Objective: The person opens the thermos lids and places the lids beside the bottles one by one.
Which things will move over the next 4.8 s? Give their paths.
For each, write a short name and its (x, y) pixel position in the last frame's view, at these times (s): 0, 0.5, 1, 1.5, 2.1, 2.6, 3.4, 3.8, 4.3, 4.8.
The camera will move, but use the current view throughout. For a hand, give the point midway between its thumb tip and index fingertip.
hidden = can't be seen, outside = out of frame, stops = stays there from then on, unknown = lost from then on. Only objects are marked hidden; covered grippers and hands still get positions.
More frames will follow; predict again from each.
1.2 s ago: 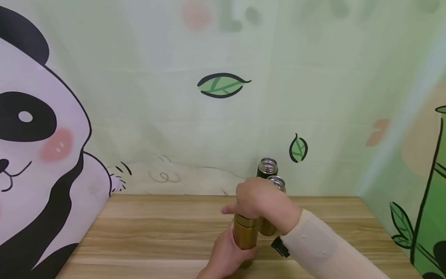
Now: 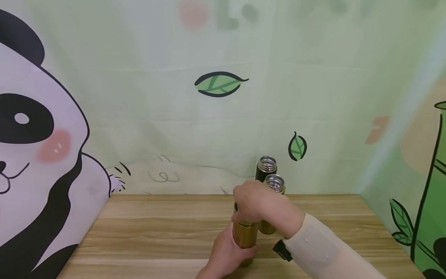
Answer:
right hand: (234, 209) (234, 210) (233, 212) (237, 215) (225, 199) (233, 205) (234, 212) (235, 214) (240, 215) (232, 201)

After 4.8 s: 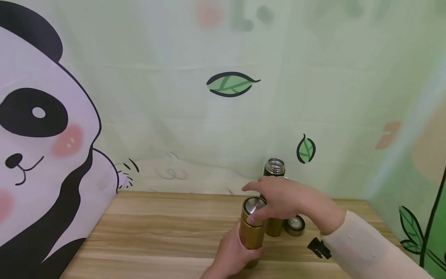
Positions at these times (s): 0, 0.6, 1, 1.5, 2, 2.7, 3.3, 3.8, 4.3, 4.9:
right hand: (241, 201) (241, 206) (242, 207) (243, 207) (242, 209) (247, 212) (241, 198) (243, 204) (242, 204) (244, 208)

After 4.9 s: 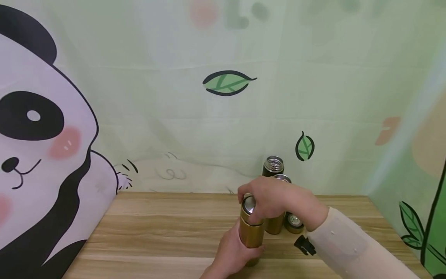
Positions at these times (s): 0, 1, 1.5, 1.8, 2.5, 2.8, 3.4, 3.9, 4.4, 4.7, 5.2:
right hand: (242, 207) (247, 211) (245, 211) (237, 207) (236, 197) (238, 199) (238, 201) (239, 205) (241, 206) stops

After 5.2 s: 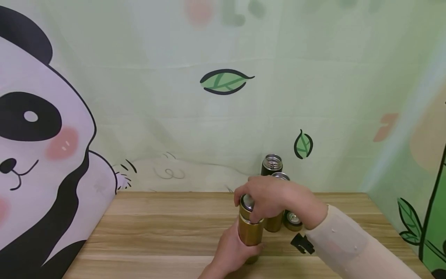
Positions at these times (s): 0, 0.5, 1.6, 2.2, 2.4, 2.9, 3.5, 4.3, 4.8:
gold thermos bottle: (250, 237) (250, 237) (251, 236) (251, 235) (251, 234) (251, 233) (251, 233) (241, 226) (229, 214)
gold thermos lid with black interior: (251, 206) (251, 204) (254, 198) (259, 198) (263, 198) (275, 200) (288, 223) (275, 237) (259, 234)
left hand: (253, 224) (253, 224) (253, 226) (251, 231) (251, 231) (251, 231) (250, 231) (243, 226) (233, 215)
right hand: (241, 207) (243, 205) (244, 197) (247, 197) (250, 195) (261, 199) (279, 215) (268, 228) (252, 224)

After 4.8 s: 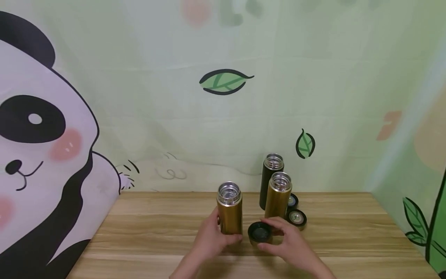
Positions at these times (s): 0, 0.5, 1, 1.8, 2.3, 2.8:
gold thermos bottle: (230, 214) (222, 204) (221, 195) (222, 192) (224, 190) (226, 190)
gold thermos lid with black interior: (260, 234) (248, 221) (243, 210) stops
left hand: (234, 215) (226, 206) (223, 199) (224, 195) stops
right hand: (253, 224) (243, 212) (239, 202) stops

